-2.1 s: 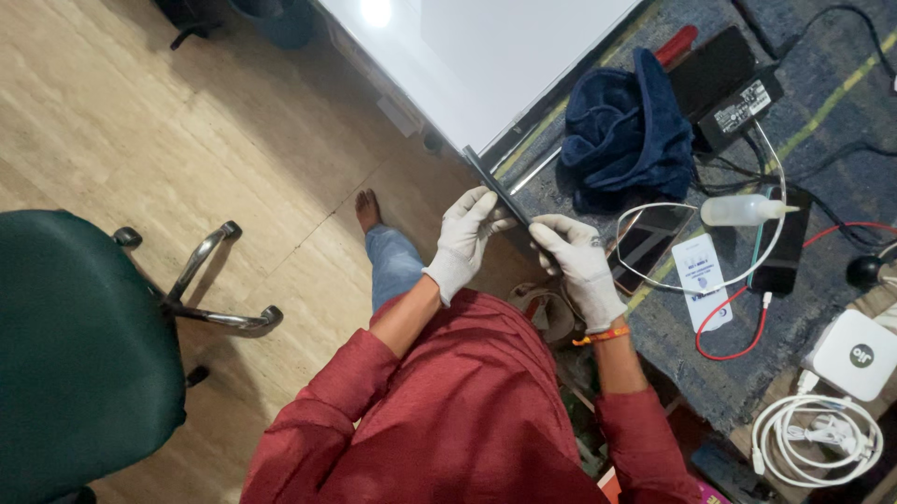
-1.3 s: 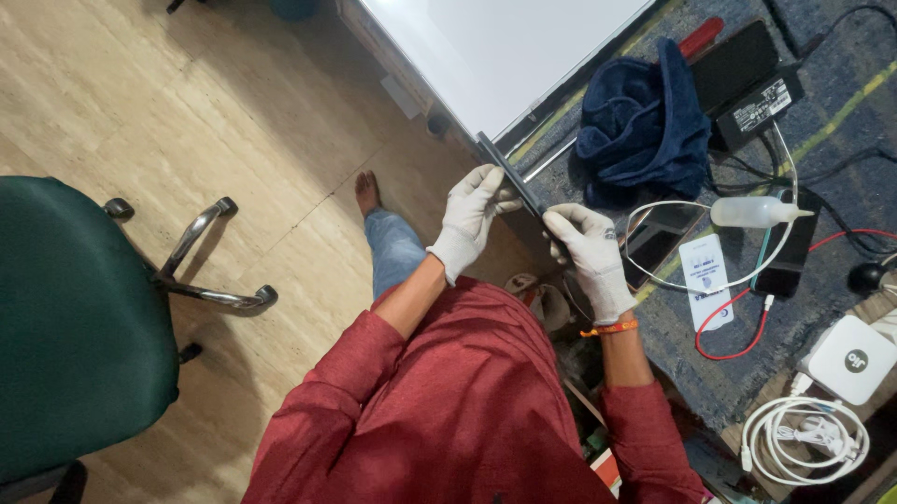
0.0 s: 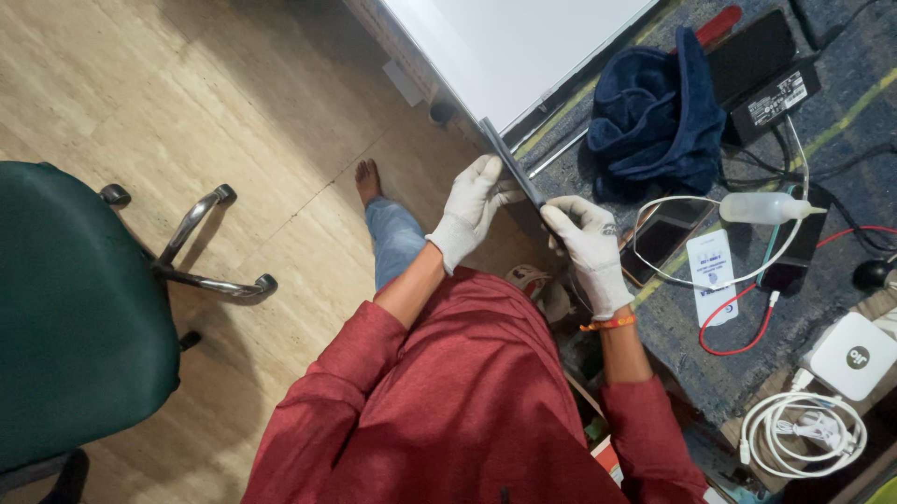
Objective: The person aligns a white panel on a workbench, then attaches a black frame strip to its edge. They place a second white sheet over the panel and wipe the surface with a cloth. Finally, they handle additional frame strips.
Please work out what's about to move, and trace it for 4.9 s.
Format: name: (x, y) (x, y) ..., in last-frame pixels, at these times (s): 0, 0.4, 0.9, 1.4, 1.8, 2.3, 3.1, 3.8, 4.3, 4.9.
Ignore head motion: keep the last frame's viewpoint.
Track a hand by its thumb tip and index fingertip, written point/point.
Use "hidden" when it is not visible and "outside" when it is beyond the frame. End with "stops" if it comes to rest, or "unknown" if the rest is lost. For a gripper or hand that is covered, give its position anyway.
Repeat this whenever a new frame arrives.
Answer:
long black frame strip: (530, 190) (516, 165) (500, 153) (494, 150) (476, 133) (483, 143) (468, 128) (476, 144) (462, 128) (468, 133)
left hand: (495, 160)/(511, 160) (473, 114)/(475, 123) (461, 92)/(462, 112) (456, 94)/(459, 109) (451, 91)/(454, 104) (449, 93)/(456, 106) (443, 90)/(443, 97) (445, 95)/(448, 103) (442, 90)/(443, 102) (449, 99)/(447, 105)
right hand: (546, 210)/(541, 211) (535, 187)/(531, 190) (526, 187)/(523, 190) (513, 187)/(519, 180) (493, 158)/(492, 162) (506, 178)/(505, 182) (499, 163)/(495, 170) (519, 198)/(517, 202) (494, 163)/(492, 171) (509, 179)/(503, 185)

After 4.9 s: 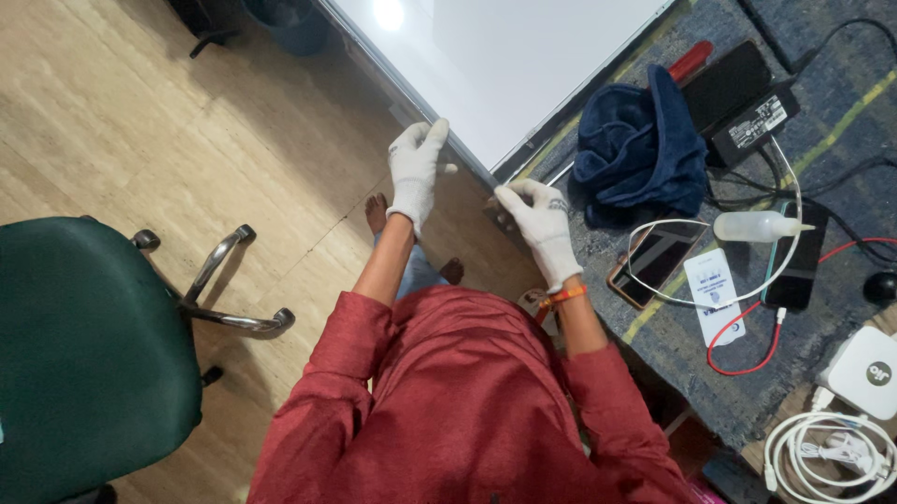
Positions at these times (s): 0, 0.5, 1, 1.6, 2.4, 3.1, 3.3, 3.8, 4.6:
long black frame strip: (461, 151) (463, 154) (456, 149) (453, 145) (449, 142) (427, 114) (418, 104) (404, 88) (391, 77)
right hand: (501, 192)/(496, 198) (517, 216)/(517, 217) (489, 178)/(485, 184) (512, 209)/(509, 209) (519, 216)/(516, 218) (521, 216)/(519, 215) (517, 209)/(515, 216) (496, 189)/(497, 188) (512, 199)/(511, 199)

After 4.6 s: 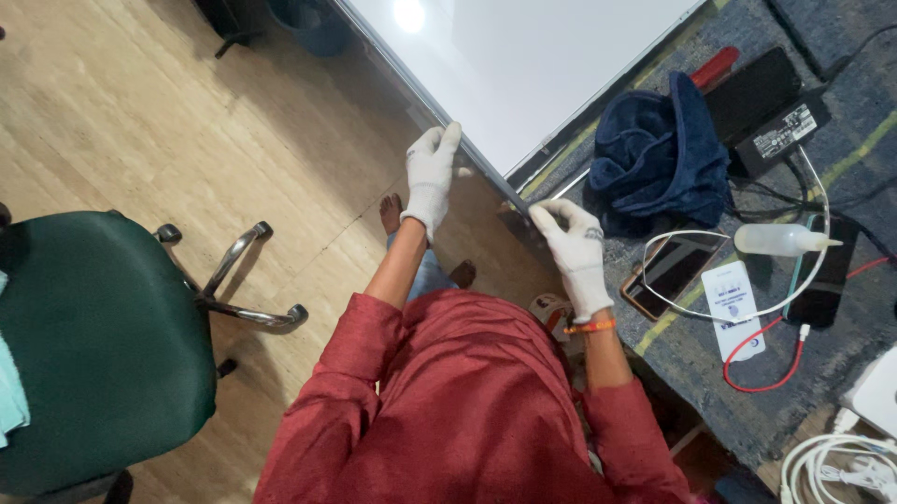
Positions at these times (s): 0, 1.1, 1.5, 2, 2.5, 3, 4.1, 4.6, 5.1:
long black frame strip: (415, 87) (391, 68) (383, 56) (375, 53) (371, 49) (369, 49) (364, 43) (364, 49) (348, 27)
left hand: (454, 124)/(461, 140) (443, 118)/(454, 136) (446, 119)/(449, 146) (444, 116)/(450, 145) (443, 116)/(451, 143) (440, 114)/(453, 139) (468, 131)/(462, 157) (456, 127)/(452, 158) (457, 122)/(461, 148)
right hand: (533, 210)/(532, 210) (515, 208)/(512, 206) (508, 190)/(504, 188) (498, 190)/(496, 189) (502, 196)/(500, 191) (500, 195)/(496, 189) (469, 201)/(476, 153) (569, 184)/(589, 160) (468, 222)/(517, 197)

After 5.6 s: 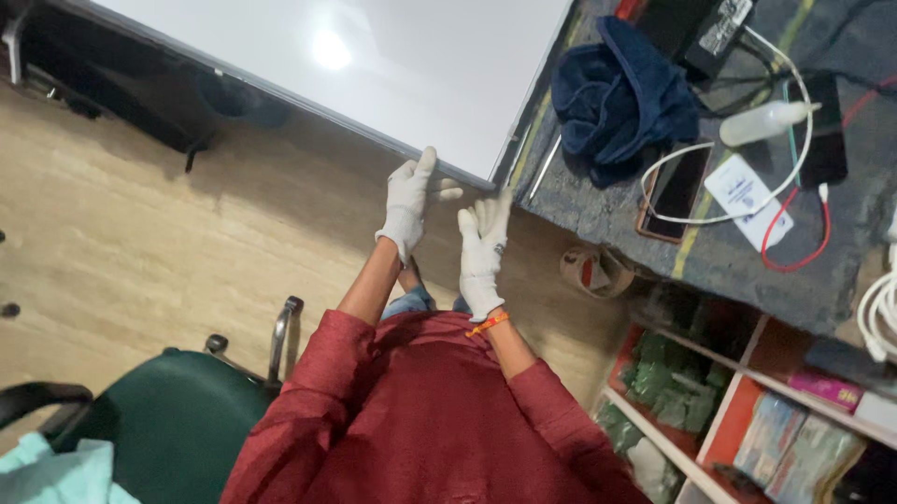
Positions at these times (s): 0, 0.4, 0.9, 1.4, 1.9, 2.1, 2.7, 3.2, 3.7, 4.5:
long black frame strip: (228, 74) (218, 73) (214, 74) (197, 61) (180, 48) (171, 42) (246, 76) (241, 80) (219, 67) (229, 78)
left hand: (431, 141)/(437, 166) (431, 142)/(438, 165) (434, 146)/(439, 166) (434, 146)/(442, 165) (395, 137)/(414, 152) (324, 134)/(335, 137) (174, 83)/(187, 83) (97, 26)/(122, 29) outside (27, 5)/outside
right hand: (462, 214)/(508, 186) (453, 216)/(495, 192) (455, 211)/(510, 190) (453, 211)/(478, 173) (437, 206)/(455, 158) (437, 197)/(460, 153) (252, 122)/(233, 55) (149, 78)/(116, 6) (56, 22)/outside (521, 153)/(545, 156)

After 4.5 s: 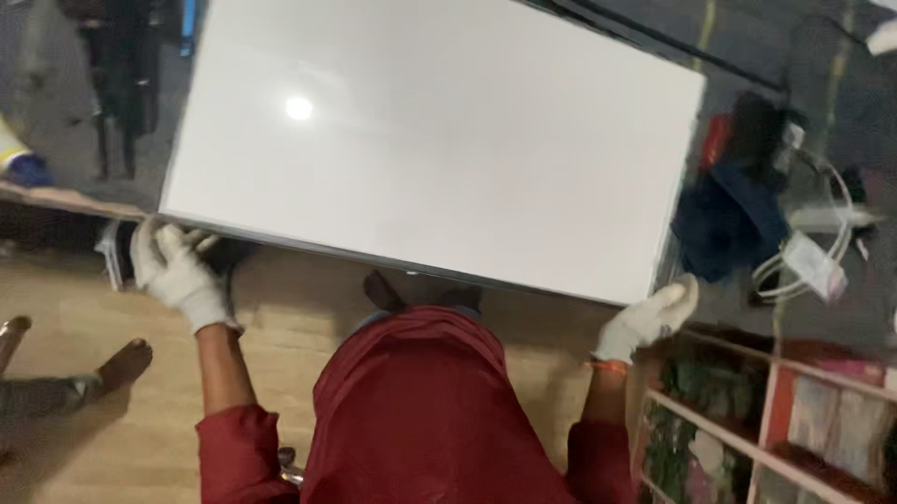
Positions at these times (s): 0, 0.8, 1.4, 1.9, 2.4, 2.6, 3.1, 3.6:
left hand: (169, 227)/(161, 213) (141, 231)/(140, 219) (95, 251)/(61, 238) (464, 139)/(463, 109) outside outside outside outside
right hand: (677, 287)/(686, 279) (645, 337)/(642, 317) (712, 346)/(697, 328) (704, 248)/(696, 232) outside outside outside outside

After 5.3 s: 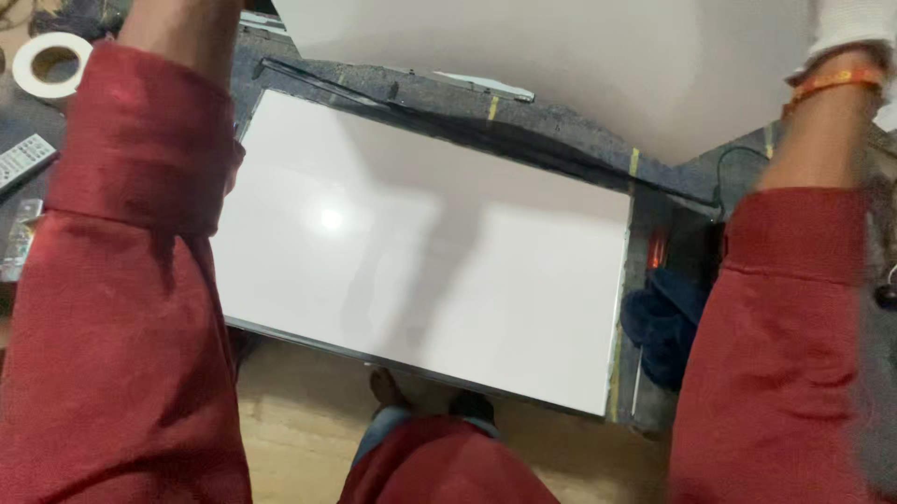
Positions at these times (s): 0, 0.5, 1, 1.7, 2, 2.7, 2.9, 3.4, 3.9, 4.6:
flexible matte white sheet: (540, 35) (475, 64) (478, 114) (437, 235) (435, 235) (437, 239) (445, 239) (441, 235) (444, 241) (426, 238)
left hand: (343, 13)/(333, 20) (298, 22)/(291, 31) unknown

